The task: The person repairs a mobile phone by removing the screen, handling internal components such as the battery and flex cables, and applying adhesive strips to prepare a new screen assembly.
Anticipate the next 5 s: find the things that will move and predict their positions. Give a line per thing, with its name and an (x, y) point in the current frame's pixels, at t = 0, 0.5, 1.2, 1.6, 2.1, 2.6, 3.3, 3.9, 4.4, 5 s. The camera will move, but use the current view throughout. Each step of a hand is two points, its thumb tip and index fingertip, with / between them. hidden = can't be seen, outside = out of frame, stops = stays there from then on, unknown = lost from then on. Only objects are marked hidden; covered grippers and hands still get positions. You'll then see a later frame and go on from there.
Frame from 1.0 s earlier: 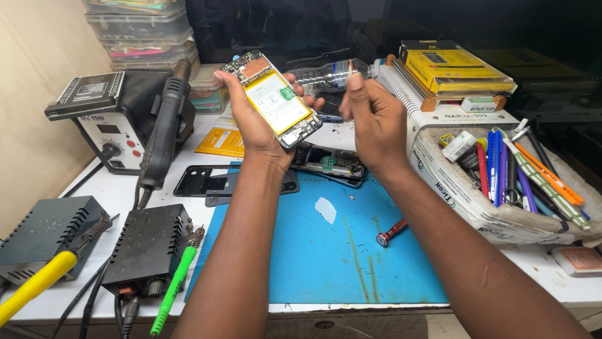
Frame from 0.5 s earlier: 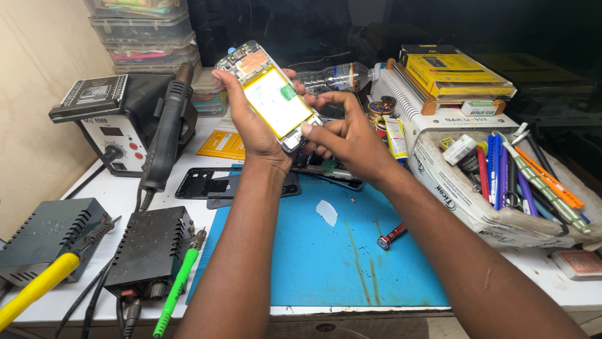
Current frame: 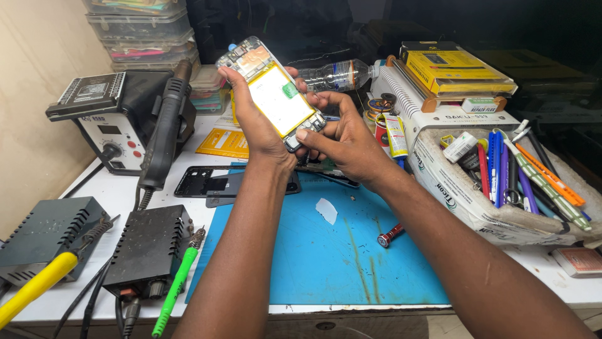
opened phone with yellow-edged battery: (272, 94) (269, 98) (339, 78) (332, 100) (326, 116) (320, 116) (316, 116) (324, 126) (340, 120) (317, 90)
left hand: (218, 73)/(282, 74) (236, 85)/(279, 72) (321, 93)/(313, 85) (347, 87)/(336, 86) (336, 83)/(328, 85) (340, 86)/(322, 87) (340, 89)/(320, 95) (337, 88)/(332, 88) (343, 101)/(342, 97) (302, 94)/(274, 83)
right hand: (303, 135)/(319, 103) (326, 105)/(308, 112) (382, 72)/(380, 63) (349, 99)/(346, 83) (356, 87)/(348, 81) (351, 89)/(344, 85) (349, 89)/(342, 85) (350, 90)/(352, 73) (375, 79)/(385, 61) (368, 83)/(369, 69)

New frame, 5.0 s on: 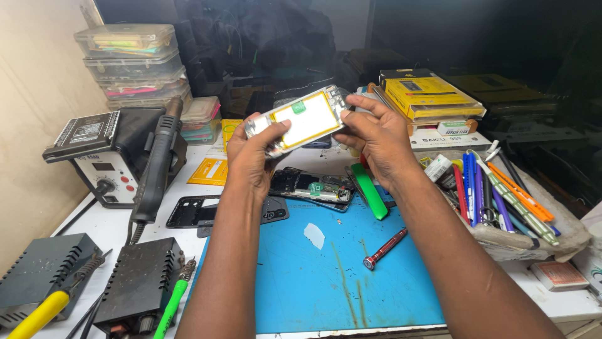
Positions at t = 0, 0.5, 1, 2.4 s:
opened phone with yellow-edged battery: (300, 121) (257, 135) (224, 134) (242, 139)
black plastic phone midframe: (212, 212) (212, 212) (212, 212) (314, 84)
left hand: (286, 125)/(260, 114) (243, 113)/(258, 104) (202, 121)/(224, 102) (193, 122)/(248, 108)
right hand: (346, 113)/(347, 99) (280, 171)/(282, 157) (278, 178)/(283, 180) (355, 112)/(347, 114)

